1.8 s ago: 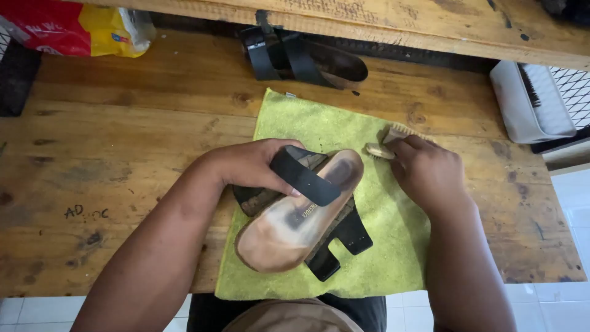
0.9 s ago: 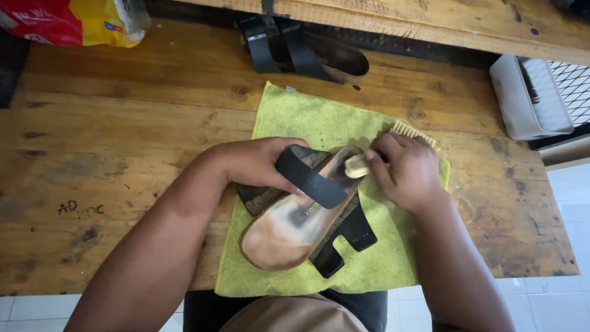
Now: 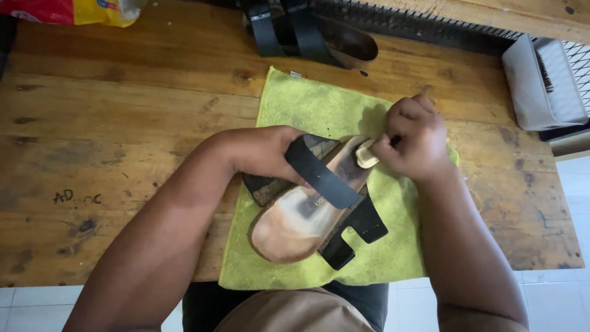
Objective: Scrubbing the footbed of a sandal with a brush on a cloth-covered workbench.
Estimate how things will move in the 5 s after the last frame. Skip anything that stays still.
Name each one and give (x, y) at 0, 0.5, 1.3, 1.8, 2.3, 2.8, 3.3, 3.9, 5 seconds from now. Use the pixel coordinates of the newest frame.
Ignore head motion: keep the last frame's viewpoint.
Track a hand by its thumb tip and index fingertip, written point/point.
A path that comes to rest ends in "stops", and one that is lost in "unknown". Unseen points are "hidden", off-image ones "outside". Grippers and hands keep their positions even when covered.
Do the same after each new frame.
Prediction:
black-strapped sandal with tan footbed: (312, 202) (311, 204) (309, 205) (313, 204) (324, 203) (327, 209) (316, 205) (311, 203) (315, 211)
small cream-headed scrub brush: (372, 150) (367, 158) (365, 167) (357, 179) (393, 140) (409, 134) (412, 128) (383, 135) (369, 146)
left hand: (317, 192)/(322, 166) (312, 194)/(319, 166) (310, 194)/(322, 164) (317, 193)/(324, 162) (311, 187)/(324, 158) (255, 72)/(330, 154) (334, 159)/(338, 137) (323, 167)/(345, 121) (334, 171)/(353, 131)
right hand: (379, 133)/(396, 141) (369, 141)/(384, 150) (367, 153)/(378, 160) (359, 161)/(375, 169) (407, 124)/(403, 134) (419, 113)/(410, 132) (427, 105)/(399, 132) (376, 146)/(384, 123) (358, 151)/(366, 137)

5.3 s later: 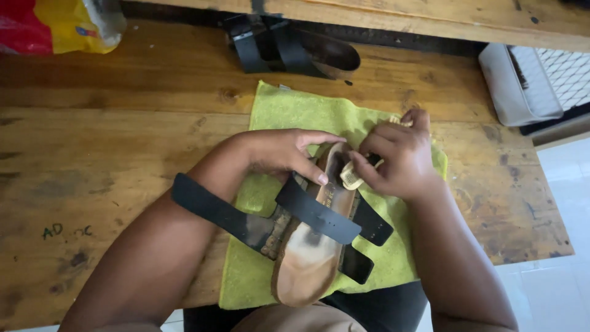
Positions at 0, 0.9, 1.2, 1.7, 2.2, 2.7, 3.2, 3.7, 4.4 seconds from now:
small cream-headed scrub brush: (356, 172) (355, 162) (353, 160) (356, 159) (347, 181) (348, 181) (356, 165) (351, 179) (354, 170)
left hand: (326, 177)/(341, 139) (324, 179)/(338, 141) (329, 182)/(343, 142) (325, 184)/(340, 143) (323, 184)/(338, 144) (323, 185)/(338, 147) (320, 187)/(338, 149) (325, 184)/(345, 145) (316, 188)/(333, 150)
right hand: (348, 155)/(367, 158) (358, 137)/(370, 141) (359, 135)/(371, 138) (361, 134)/(371, 138) (343, 157)/(357, 160) (343, 157)/(359, 160) (360, 139)/(376, 145) (344, 155)/(358, 163) (358, 137)/(375, 151)

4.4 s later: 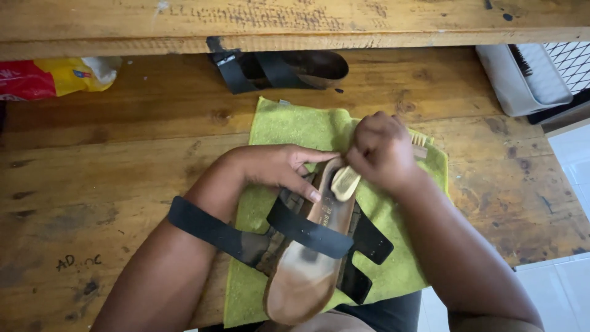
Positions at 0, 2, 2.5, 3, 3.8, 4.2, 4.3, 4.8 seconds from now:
small cream-headed scrub brush: (348, 178) (345, 189) (344, 189) (352, 173) (344, 189) (349, 177) (341, 196) (349, 176)
left hand: (310, 200)/(327, 159) (318, 201)/(338, 157) (319, 202)/(339, 159) stops
right hand: (349, 145)/(367, 157) (343, 157)/(357, 168) (340, 157)/(359, 166) (351, 144)/(365, 148) (350, 158)/(346, 151) (354, 151)/(356, 149) (342, 161)/(346, 160) (356, 149)/(358, 144)

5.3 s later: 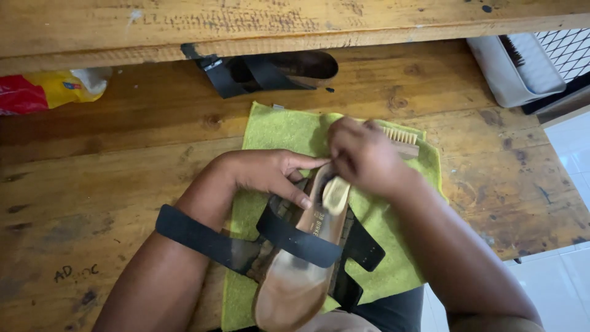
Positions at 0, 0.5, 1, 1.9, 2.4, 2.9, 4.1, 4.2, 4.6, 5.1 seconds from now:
small cream-headed scrub brush: (338, 190) (335, 195) (342, 181) (343, 180) (339, 194) (337, 197) (338, 196) (337, 206) (345, 186) (335, 209)
right hand: (341, 158)/(343, 153) (335, 163)/(336, 158) (345, 157)/(344, 150) (346, 156)/(344, 148) (340, 162)/(341, 156) (336, 167)/(336, 162) (336, 169)/(337, 164) (332, 175)/(335, 170) (342, 159)/(345, 152) (332, 176)/(333, 172)

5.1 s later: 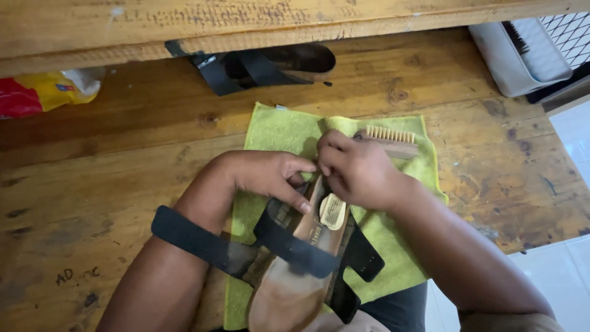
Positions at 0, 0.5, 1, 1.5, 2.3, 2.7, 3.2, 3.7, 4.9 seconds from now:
black-strapped sandal with tan footbed: (299, 253) (310, 248) (300, 252) (299, 253) (301, 252) stops
small cream-headed scrub brush: (335, 206) (344, 178) (337, 196) (337, 198) (343, 177) (390, 146) (362, 171) (336, 196) (338, 186)
left hand: (308, 209)/(330, 168) (312, 206)/(335, 162) (309, 209)/(329, 180) (309, 209)/(330, 178) (311, 203)/(330, 169) (314, 201)/(333, 164) (314, 197)/(332, 160) (311, 199)/(327, 168) (312, 228)/(332, 167)
right hand: (331, 172)/(332, 168) (340, 158)/(343, 145) (333, 165)/(335, 159) (335, 170)/(336, 163) (344, 152)/(342, 145) (409, 115)/(415, 115) (367, 134)/(382, 142) (327, 162)/(341, 170) (334, 150)/(349, 157)

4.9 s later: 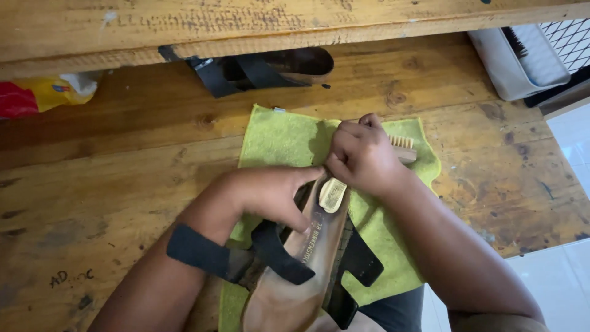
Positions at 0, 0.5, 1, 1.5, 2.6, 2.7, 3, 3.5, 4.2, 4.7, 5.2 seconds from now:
black-strapped sandal with tan footbed: (298, 254) (303, 260) (302, 262) (301, 265) (302, 261) stops
small cream-headed scrub brush: (335, 189) (338, 187) (337, 188) (326, 199) (334, 181) (325, 205) (325, 202) (331, 185) (327, 205) (328, 193) (334, 181)
left hand: (308, 231)/(329, 170) (313, 253)/(320, 178) (317, 250)/(319, 180) (316, 246)/(294, 170) (312, 244)/(294, 167) (310, 244)/(293, 167) (315, 243)/(295, 168) stops
right hand: (330, 153)/(346, 160) (335, 153)/(348, 158) (334, 151)/(346, 157) (316, 164)/(330, 169) (326, 151)/(338, 153) (314, 166)/(328, 168) (314, 166)/(325, 165) (321, 157)/(333, 154) (317, 166)/(328, 165) (320, 163)/(330, 162) (328, 149)/(336, 148)

